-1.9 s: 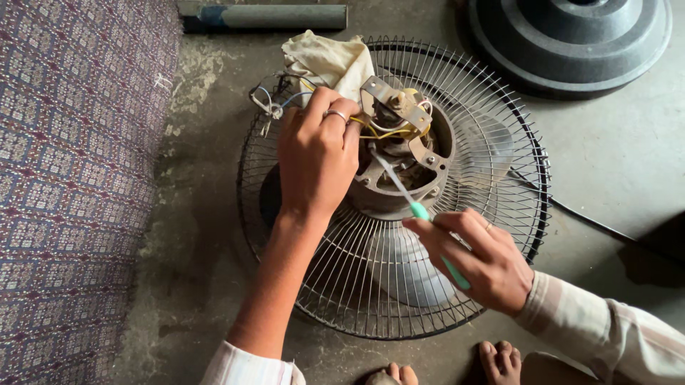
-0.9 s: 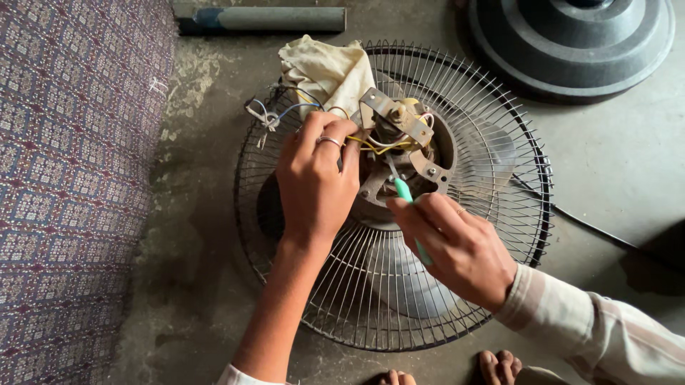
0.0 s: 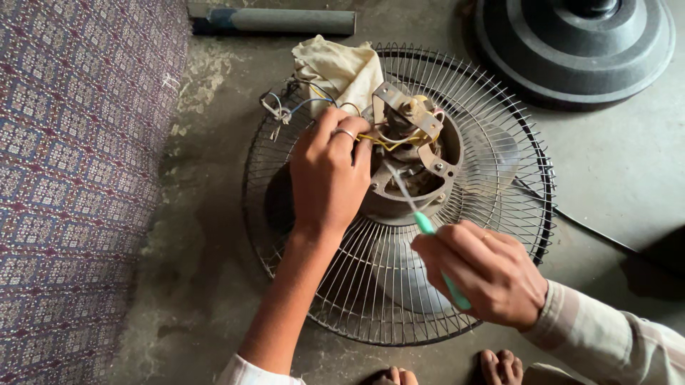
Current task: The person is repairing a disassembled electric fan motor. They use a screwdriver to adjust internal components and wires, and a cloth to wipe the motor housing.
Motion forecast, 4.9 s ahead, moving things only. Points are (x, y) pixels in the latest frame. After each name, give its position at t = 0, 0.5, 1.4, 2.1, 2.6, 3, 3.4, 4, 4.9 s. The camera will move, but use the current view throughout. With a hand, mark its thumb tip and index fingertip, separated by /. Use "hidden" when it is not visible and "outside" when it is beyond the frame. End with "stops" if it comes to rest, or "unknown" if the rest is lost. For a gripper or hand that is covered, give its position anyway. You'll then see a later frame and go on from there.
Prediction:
green-handled knife: (425, 225) (436, 214) (428, 212) (521, 170) (523, 124) (523, 125) (514, 134) (503, 137) (470, 77)
fan head with wire cage and exposed motor: (399, 192) (399, 192) (403, 190) (409, 182) (432, 171) (436, 172) (445, 170) (443, 173) (427, 175)
left hand: (369, 136)/(365, 128) (363, 142)/(362, 134) (366, 142)/(360, 136) (361, 159)/(362, 134) (420, 101)/(374, 48) (408, 118)/(387, 81) (407, 123)/(392, 88) (405, 119)/(395, 88) (334, 157)/(310, 125)
right hand: (433, 254)/(423, 236) (436, 252)/(428, 232) (429, 246)/(422, 227) (527, 181)/(514, 174) (530, 111)/(517, 107) (554, 104)/(520, 115) (551, 117)/(518, 128) (530, 121)/(497, 127) (450, 120)/(429, 74)

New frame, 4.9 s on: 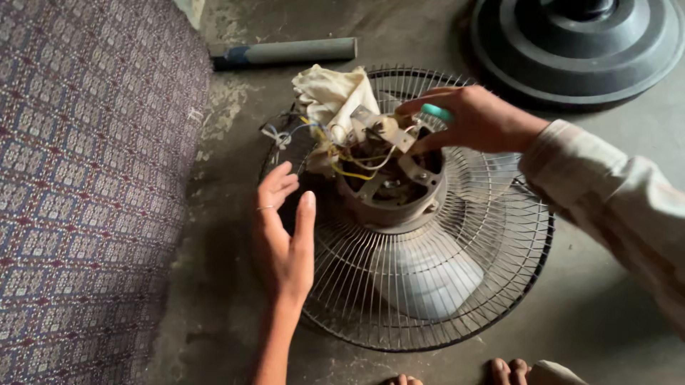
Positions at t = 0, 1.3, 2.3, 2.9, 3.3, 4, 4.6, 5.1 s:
green-handled knife: (433, 111) (428, 107) (424, 109) (434, 115) (465, 74) (435, 105) (425, 129) (432, 142)
fan head with wire cage and exposed motor: (402, 203) (382, 206) (378, 204) (380, 207) (378, 215) (382, 211) (381, 209) (374, 209)
left hand: (308, 195)/(286, 168) (322, 216)/(314, 195) (329, 219)/(328, 200) (329, 215)/(328, 197) (355, 208)/(342, 187) (366, 241)/(324, 208) (412, 218)/(318, 180) (403, 224)/(312, 171)
right hand: (419, 151)/(397, 111) (418, 142)/(394, 110) (413, 139)/(390, 107) (424, 140)/(400, 108) (433, 62)/(426, 74) (417, 118)/(409, 116) (408, 140)/(397, 132) (411, 150)/(400, 134)

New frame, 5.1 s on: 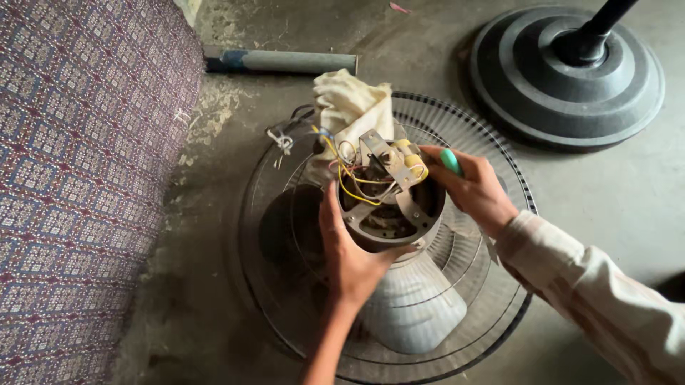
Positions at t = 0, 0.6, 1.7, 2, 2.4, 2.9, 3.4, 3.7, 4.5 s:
green-handled knife: (451, 161) (497, 185) (513, 138) (531, 139) (521, 276) (501, 133) (506, 150) (528, 230) (580, 177)
cream cloth: (350, 111) (350, 111) (507, 167) (523, 170) (511, 315) (512, 198) (514, 210) (518, 291) (584, 205)
fan head with wire cage and exposed motor: (387, 227) (380, 236) (383, 230) (380, 218) (353, 228) (367, 226) (365, 226) (364, 232) (381, 228)
left hand: (417, 246)/(328, 183) (378, 259)/(319, 177) (294, 282)/(252, 266) (278, 254)/(247, 231) (246, 183)/(245, 149) (329, 219)/(293, 194) (314, 214)/(294, 191) (297, 193)/(303, 172) (368, 227)/(326, 203)
right hand: (429, 168)/(418, 150) (471, 190)/(462, 173) (489, 139)/(509, 157) (502, 162)/(516, 154) (497, 277)/(507, 287) (475, 146)/(494, 139) (481, 154)/(492, 158) (505, 231)/(507, 227) (586, 146)/(564, 162)

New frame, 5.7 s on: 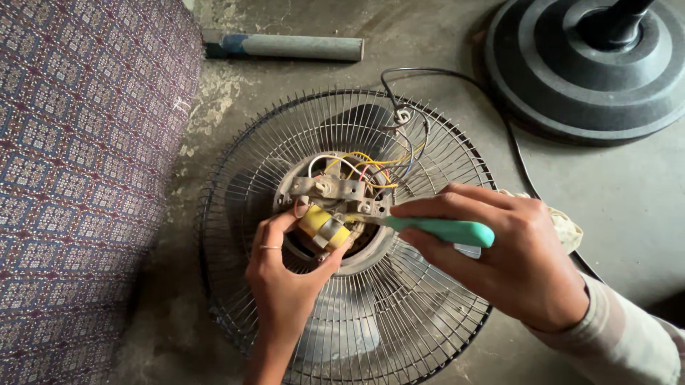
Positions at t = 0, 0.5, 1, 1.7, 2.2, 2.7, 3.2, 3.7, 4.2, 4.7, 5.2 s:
green-handled knife: (417, 226) (408, 231) (403, 234) (395, 225) (403, 211) (390, 226) (379, 246) (396, 231) (425, 252) (415, 240) (448, 207)
fan head with wire cage and exposed motor: (345, 233) (346, 233) (344, 235) (345, 246) (349, 244) (344, 242) (335, 249) stops
left hand: (341, 242)/(300, 209) (342, 243)/(299, 221) (342, 244)/(298, 220) (344, 244)/(300, 223) (344, 244)/(299, 220) (342, 242)/(295, 219) (342, 242)/(294, 219) (338, 243)/(295, 219) (337, 243)/(294, 219) stops
right hand: (412, 244)/(397, 210) (401, 245)/(391, 216) (394, 249)/(385, 218) (382, 237)/(370, 220) (390, 227)/(370, 211) (355, 228)/(373, 217) (346, 241)/(367, 237) (373, 233)/(357, 217) (385, 230)/(363, 225) (368, 245)/(352, 214) (405, 212)/(390, 209)

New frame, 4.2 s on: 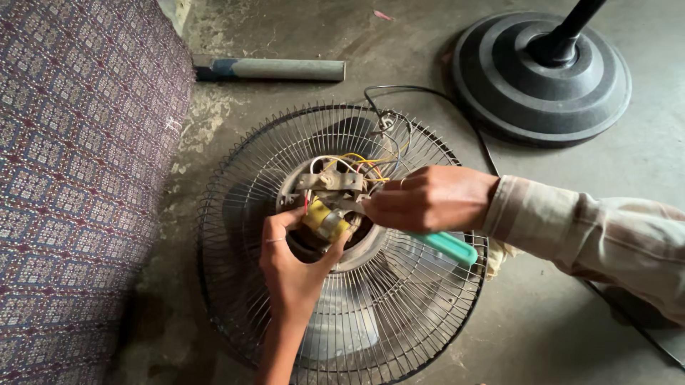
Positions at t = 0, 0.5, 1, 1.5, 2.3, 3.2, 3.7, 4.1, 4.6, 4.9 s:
green-handled knife: (423, 235) (417, 220) (442, 191) (471, 204) (471, 188) (417, 210) (415, 191) (399, 201) (403, 185) (400, 176)
left hand: (344, 232)/(304, 212) (339, 232)/(300, 215) (343, 234)/(301, 214) (400, 248)/(400, 235) (208, 285)/(170, 277) (346, 225)/(307, 205) stops
right hand: (387, 218)/(367, 214) (376, 228)/(360, 201) (405, 198)/(391, 197) (435, 212)/(425, 217) (438, 205)/(426, 201) (378, 220)/(375, 207) (383, 196)/(378, 198) (364, 209)/(369, 206) (365, 209)/(368, 203) (368, 209)/(363, 197)

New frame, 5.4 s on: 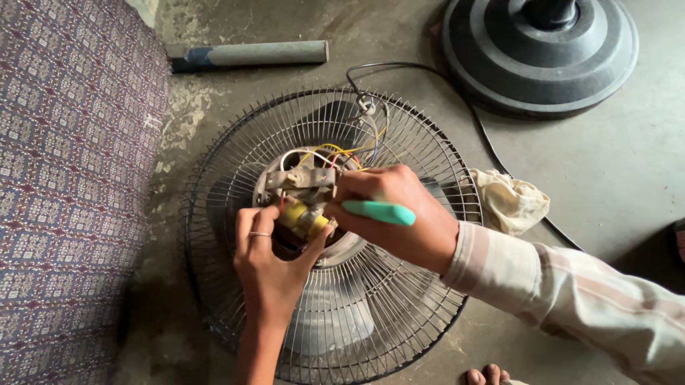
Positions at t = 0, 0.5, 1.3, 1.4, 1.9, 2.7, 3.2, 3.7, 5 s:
green-handled knife: (366, 209) (358, 202) (379, 215) (380, 203) (376, 208) hidden (615, 249) (609, 242) (609, 242)
cream cloth: (511, 201) (511, 201) (511, 201) (511, 201) (511, 201) (511, 201) (511, 201) (511, 201) (443, 197)
left hand: (327, 228)/(286, 209) (328, 228)/(288, 207) (324, 228)/(286, 206) (324, 230)/(285, 209) (325, 228)/(288, 208) (297, 243)/(259, 219) (319, 236)/(274, 215) (314, 237)/(272, 209) (322, 229)/(290, 221)
right hand: (328, 213)/(350, 210) (334, 210)/(342, 208) (348, 219)/(360, 215) (342, 210)/(359, 211) (337, 216)/(357, 217) (490, 185)/(477, 197) (556, 219)/(557, 232) (538, 211)/(544, 200) (457, 206)/(466, 161)

